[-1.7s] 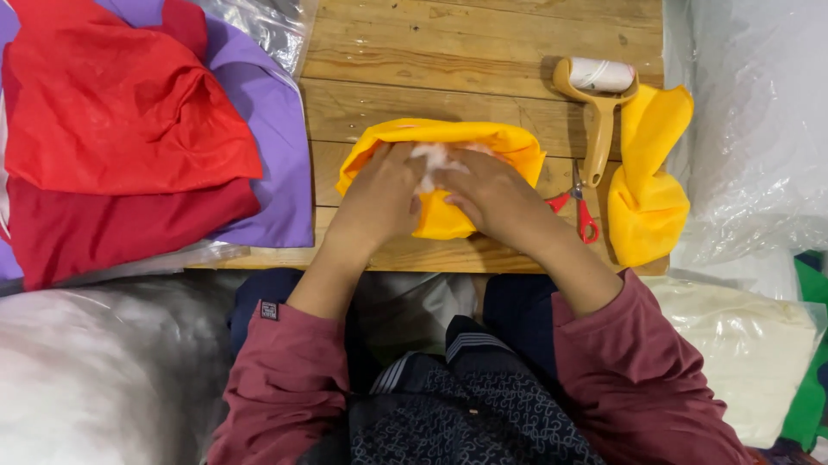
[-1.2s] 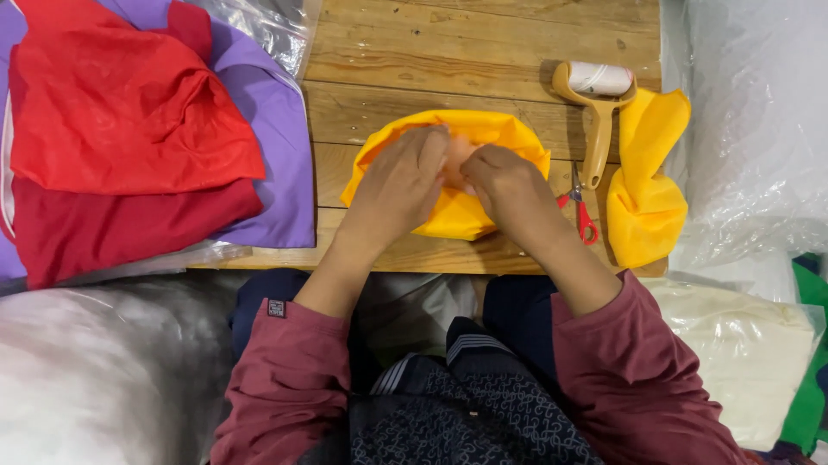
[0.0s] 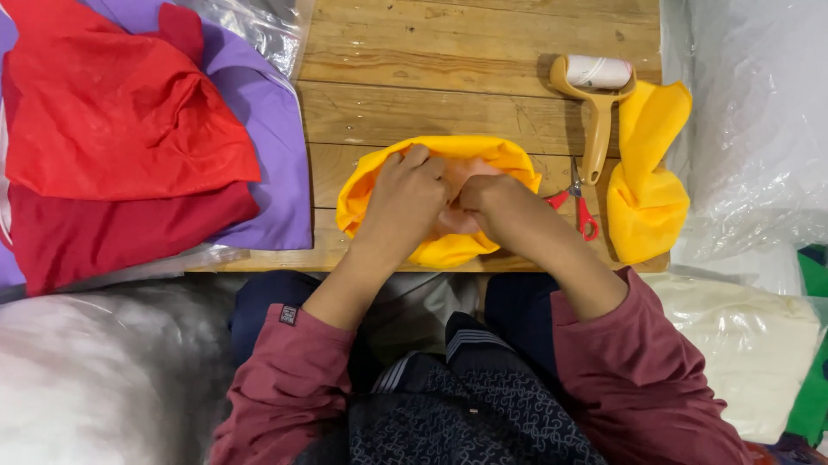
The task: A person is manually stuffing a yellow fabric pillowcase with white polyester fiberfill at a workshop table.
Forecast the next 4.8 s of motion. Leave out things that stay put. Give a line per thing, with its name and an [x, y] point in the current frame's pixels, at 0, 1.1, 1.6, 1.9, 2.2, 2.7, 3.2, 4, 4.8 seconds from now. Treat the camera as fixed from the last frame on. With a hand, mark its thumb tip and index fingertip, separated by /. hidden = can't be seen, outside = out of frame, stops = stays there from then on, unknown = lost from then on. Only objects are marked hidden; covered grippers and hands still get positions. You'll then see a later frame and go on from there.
yellow fabric pillowcase: [440, 198] [458, 196] [430, 195] [428, 195] [440, 159] [453, 146] [440, 170] [439, 173] [431, 186]
white fiberfill wad: [459, 196] [469, 185] [432, 189] [431, 191] [441, 156] [452, 144] [426, 159] [425, 171] [459, 151]
left hand: [441, 196]/[439, 187] [432, 187]/[443, 151] [385, 156]/[341, 111] [367, 195]/[354, 205] [374, 160]/[360, 119] [363, 161]/[350, 82] [358, 156]/[354, 124] [395, 185]/[395, 114] [417, 127]/[387, 63]
right hand: [472, 210]/[464, 211] [401, 223]/[412, 216] [533, 149]/[548, 151] [498, 173]/[499, 181] [519, 149]/[506, 135] [561, 135]/[600, 140] [528, 134]/[513, 108] [437, 199]/[433, 191] [483, 149]/[486, 115]

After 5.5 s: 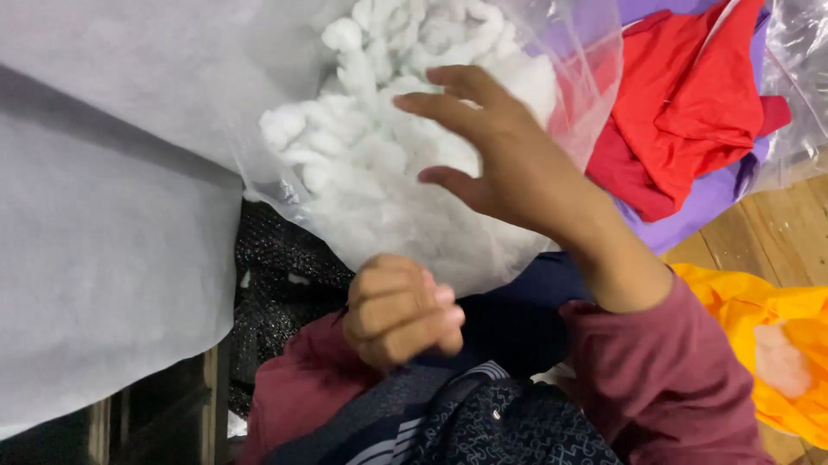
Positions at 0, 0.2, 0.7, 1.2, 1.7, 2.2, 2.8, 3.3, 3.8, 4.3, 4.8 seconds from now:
yellow fabric pillowcase: [766, 342] [766, 342] [766, 342] [766, 342] [766, 342] [766, 342] [766, 342] [766, 342] [766, 342] [766, 342] [787, 385]
white fiberfill clump: hidden hidden [476, 182] [496, 194] [764, 253] outside outside outside outside outside [777, 338]
left hand: [465, 324]/[455, 313] [392, 195]/[382, 163] [443, 251]/[403, 161] [465, 241]/[448, 155] [721, 420]/[643, 227] outside outside outside outside outside [761, 336]/[803, 330]
right hand: [432, 183]/[403, 104] [396, 206]/[344, 154] [469, 204]/[452, 157] [505, 209]/[478, 179] [820, 257]/outside outside outside outside outside outside outside

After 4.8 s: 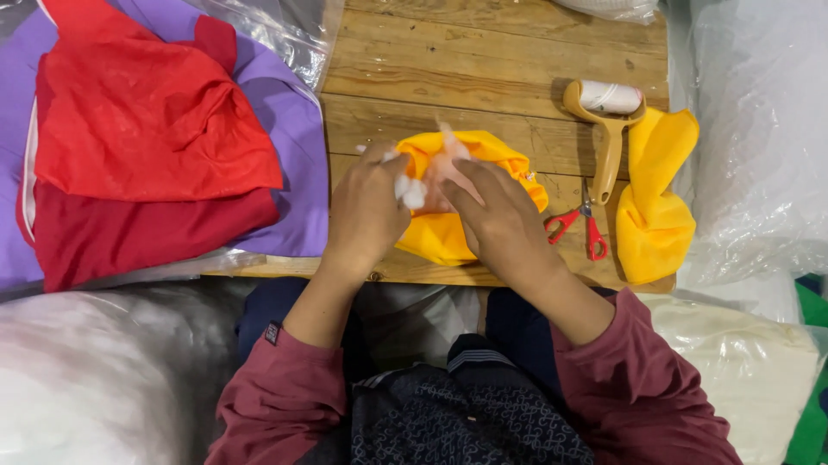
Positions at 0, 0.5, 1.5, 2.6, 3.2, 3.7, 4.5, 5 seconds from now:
white fiberfill clump: [408, 189] [405, 185] [373, 162] [442, 185] [450, 193] [413, 184] [382, 170] [447, 211]
left hand: [400, 203]/[410, 159] [407, 190]/[416, 145] [389, 161]/[395, 119] [455, 203]/[437, 149] [452, 197]/[443, 189] [418, 186]/[405, 139] [396, 164]/[390, 158] [452, 227]/[460, 170]
right hand: [462, 192]/[444, 181] [443, 215]/[442, 209] [554, 184]/[572, 213] [461, 263]/[456, 236] [517, 187]/[510, 183] [475, 196]/[472, 199] [539, 159]/[528, 159] [474, 217]/[473, 212]

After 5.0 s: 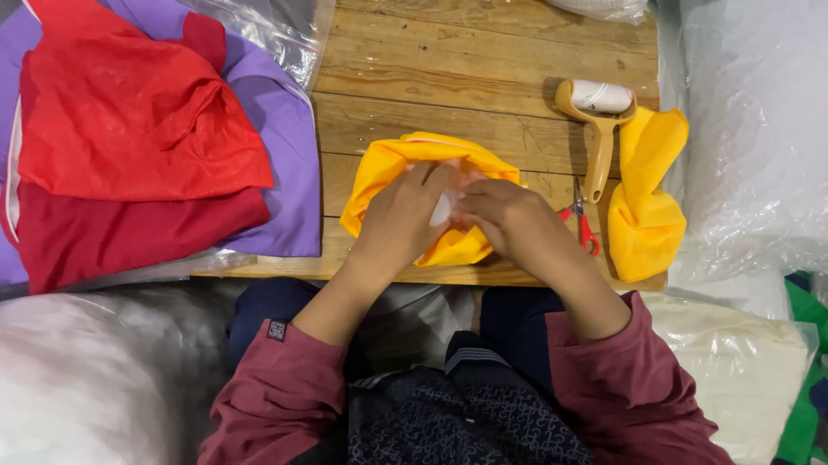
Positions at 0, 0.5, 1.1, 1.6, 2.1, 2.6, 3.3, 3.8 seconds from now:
white fiberfill clump: [440, 208] [414, 198] [438, 207] [367, 159] [450, 203] [381, 164] [429, 200] [370, 165]
left hand: [446, 224]/[453, 166] [413, 222]/[419, 185] [433, 204]/[466, 173] [359, 158]/[376, 142] [476, 221]/[477, 178] [393, 180]/[395, 160] [442, 212]/[438, 195] [382, 183]/[376, 157]
right hand: [468, 214]/[466, 209] [475, 206]/[478, 191] [470, 195]/[458, 192] [556, 151]/[561, 146] [479, 193]/[479, 180] [572, 139]/[587, 132] [468, 198]/[464, 193] [555, 145]/[558, 143]

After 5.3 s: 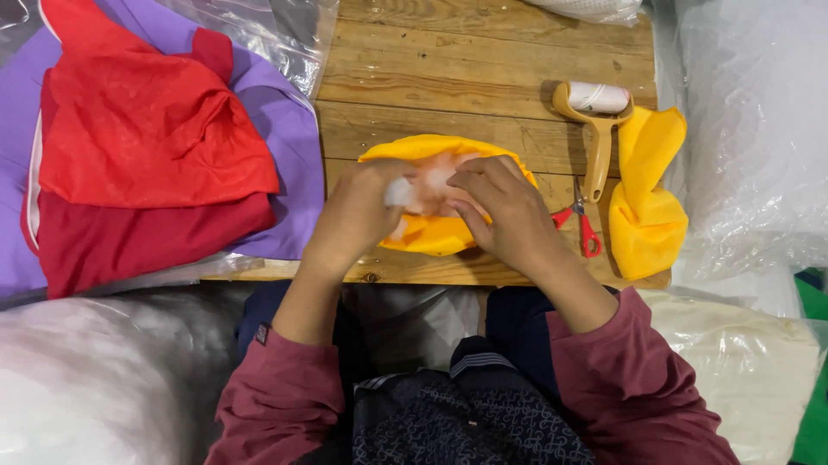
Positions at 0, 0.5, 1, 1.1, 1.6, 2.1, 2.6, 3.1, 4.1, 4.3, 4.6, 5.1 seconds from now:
yellow fabric pillowcase: [440, 194] [440, 194] [440, 194] [440, 194] [440, 194] [440, 194] [440, 194] [440, 194] [441, 192] [444, 190] [441, 188] [448, 171]
white fiberfill clump: [401, 195] [433, 192] [377, 165] [367, 159] [447, 179] [451, 166] [433, 173] [451, 193] [445, 182] [444, 180] [442, 182] [452, 167]
left hand: [395, 210]/[414, 178] [421, 160]/[445, 115] [367, 122]/[385, 124] [358, 118]/[372, 114] [455, 167]/[454, 149] [412, 164]/[431, 150] [428, 169]/[430, 141] [443, 194]/[471, 141] [439, 189]/[416, 180] [412, 168]/[398, 137] [366, 184]/[359, 146] [362, 138]/[351, 107]
right hand: [452, 198]/[451, 181] [442, 244]/[460, 167] [511, 171]/[505, 166] [510, 172]/[502, 161] [444, 215]/[456, 172] [511, 166]/[501, 164] [510, 191]/[491, 176] [473, 192]/[465, 191] [466, 204]/[457, 186] [541, 150]/[546, 146] [532, 186]/[538, 185] [559, 154]/[556, 169]

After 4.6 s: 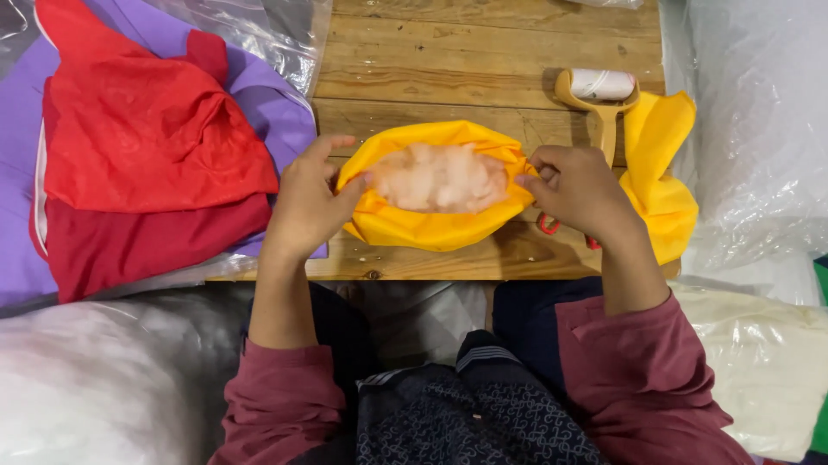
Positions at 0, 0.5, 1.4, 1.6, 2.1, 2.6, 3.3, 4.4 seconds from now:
yellow fabric pillowcase: [436, 185] [441, 167] [439, 143] stops
white fiberfill clump: [437, 178] [445, 163] [442, 135] stops
white fiberfill clump: hidden hidden hidden hidden outside outside [4, 444] [467, 139]
left hand: [361, 184]/[354, 146] [353, 138]/[340, 107] [269, 243]/[206, 238] outside outside outside outside [465, 113]/[467, 108]
right hand: [531, 180]/[537, 178] [556, 145]/[554, 161] [479, 136]/[477, 144] [358, 245]/[358, 252] outside outside [167, 330]/[128, 301] [504, 158]/[511, 112]

